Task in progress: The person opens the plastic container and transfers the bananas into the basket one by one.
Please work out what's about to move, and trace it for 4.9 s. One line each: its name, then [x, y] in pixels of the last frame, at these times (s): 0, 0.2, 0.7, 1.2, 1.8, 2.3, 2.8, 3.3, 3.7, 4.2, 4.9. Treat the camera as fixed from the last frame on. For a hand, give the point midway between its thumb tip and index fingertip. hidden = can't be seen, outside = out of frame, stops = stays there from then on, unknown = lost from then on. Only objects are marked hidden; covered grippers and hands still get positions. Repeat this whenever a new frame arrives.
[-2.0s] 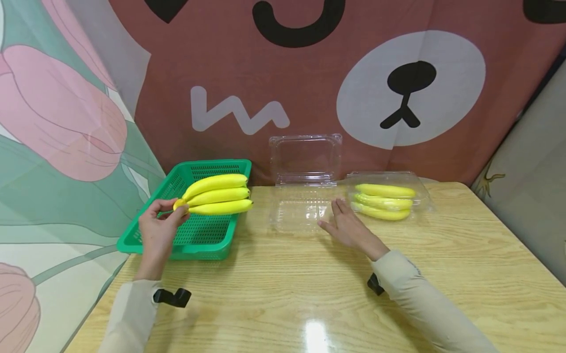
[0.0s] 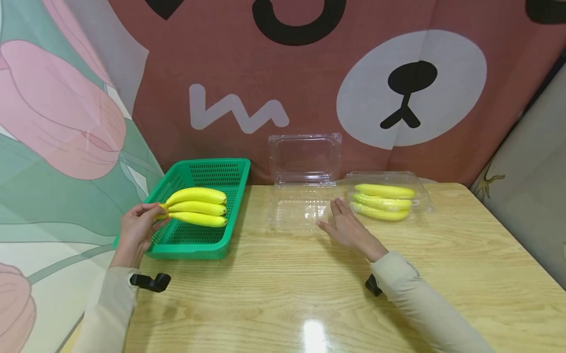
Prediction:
small yellow banana bunch with stem: [197, 207] [196, 212] [194, 220] [195, 223] [197, 225] [196, 226] stops
left hand: [165, 207] [166, 210] [170, 211] [174, 212] [174, 221] [172, 228] [171, 231] [171, 232] [168, 222] [173, 199] [226, 177]

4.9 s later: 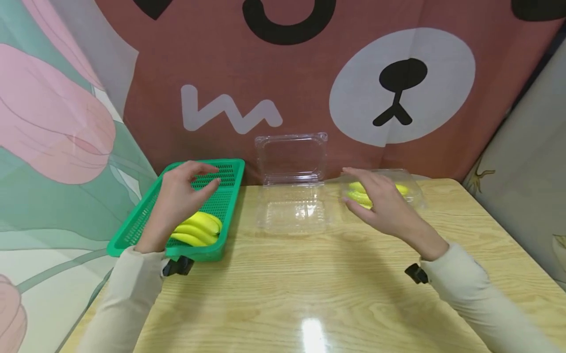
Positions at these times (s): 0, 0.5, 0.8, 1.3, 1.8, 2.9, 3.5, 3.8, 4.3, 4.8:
left hand: [220, 177] [266, 172] [293, 172] [319, 176] [335, 188] [353, 208] [356, 211] [356, 210] [359, 209] [354, 206]
right hand: [347, 186] [374, 183] [387, 183] [418, 185] [428, 192] [424, 205] stops

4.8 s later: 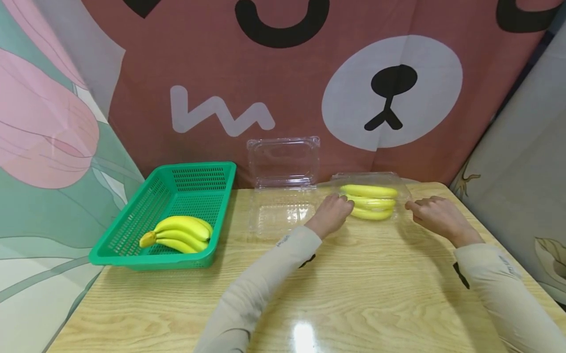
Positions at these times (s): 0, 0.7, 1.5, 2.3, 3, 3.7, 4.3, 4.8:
left hand: [347, 209] [347, 211] [348, 213] [347, 205] [345, 200] [343, 200] [339, 190] [337, 181]
right hand: [417, 210] [417, 212] [419, 216] [423, 206] [427, 203] [425, 199] [426, 193] [424, 179]

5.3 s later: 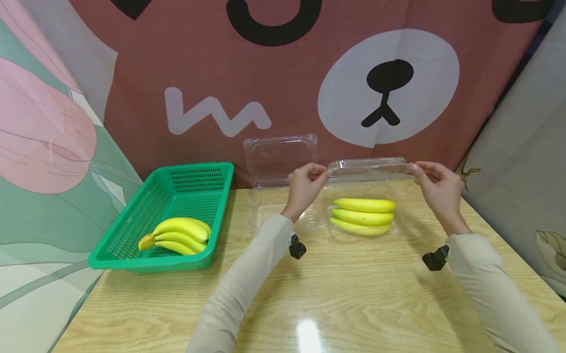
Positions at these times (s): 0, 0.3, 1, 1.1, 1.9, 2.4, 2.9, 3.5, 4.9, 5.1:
clear plastic clamshell container: [366, 197] [365, 195] [363, 192] [363, 192] [362, 191] [360, 188] stops
left hand: [332, 171] [328, 165] [327, 176] [326, 177] [322, 183] [321, 181] [323, 184] [324, 183] [333, 193] [337, 195]
right hand: [418, 166] [414, 161] [403, 166] [401, 168] [395, 177] [394, 174] [393, 173] [397, 170] [409, 182] [407, 189]

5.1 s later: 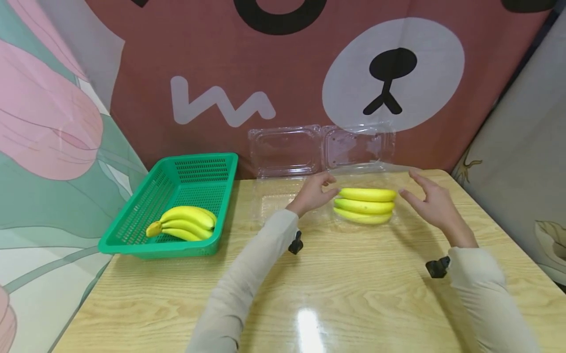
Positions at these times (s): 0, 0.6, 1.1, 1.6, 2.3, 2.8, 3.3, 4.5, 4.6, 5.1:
large yellow banana bunch: [364, 206] [364, 206] [364, 206] [367, 206] [366, 207] [365, 202] [363, 193] [353, 187] [352, 188] [345, 195]
left hand: [341, 186] [350, 192] [351, 192] [354, 194] [355, 197] [354, 192] [353, 185] [337, 181] [337, 182] [326, 188]
right hand: [409, 180] [403, 195] [402, 199] [401, 202] [399, 203] unknown

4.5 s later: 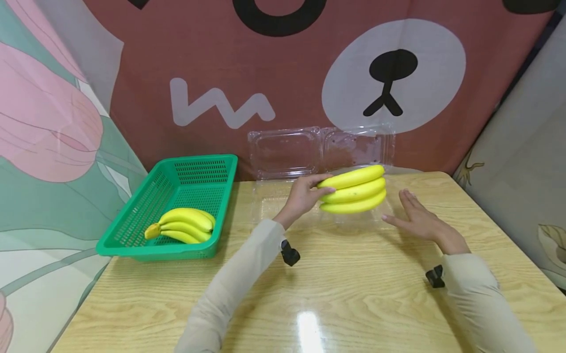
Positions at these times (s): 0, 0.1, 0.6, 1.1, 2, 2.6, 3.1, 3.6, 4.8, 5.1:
large yellow banana bunch: [353, 189] [352, 190] [345, 197] [315, 202] [275, 198] [241, 189] [224, 183] [203, 175] [188, 173] [185, 173]
left hand: [337, 183] [336, 184] [325, 190] [293, 195] [250, 194] [216, 188] [198, 184] [179, 176] [168, 171] [166, 172]

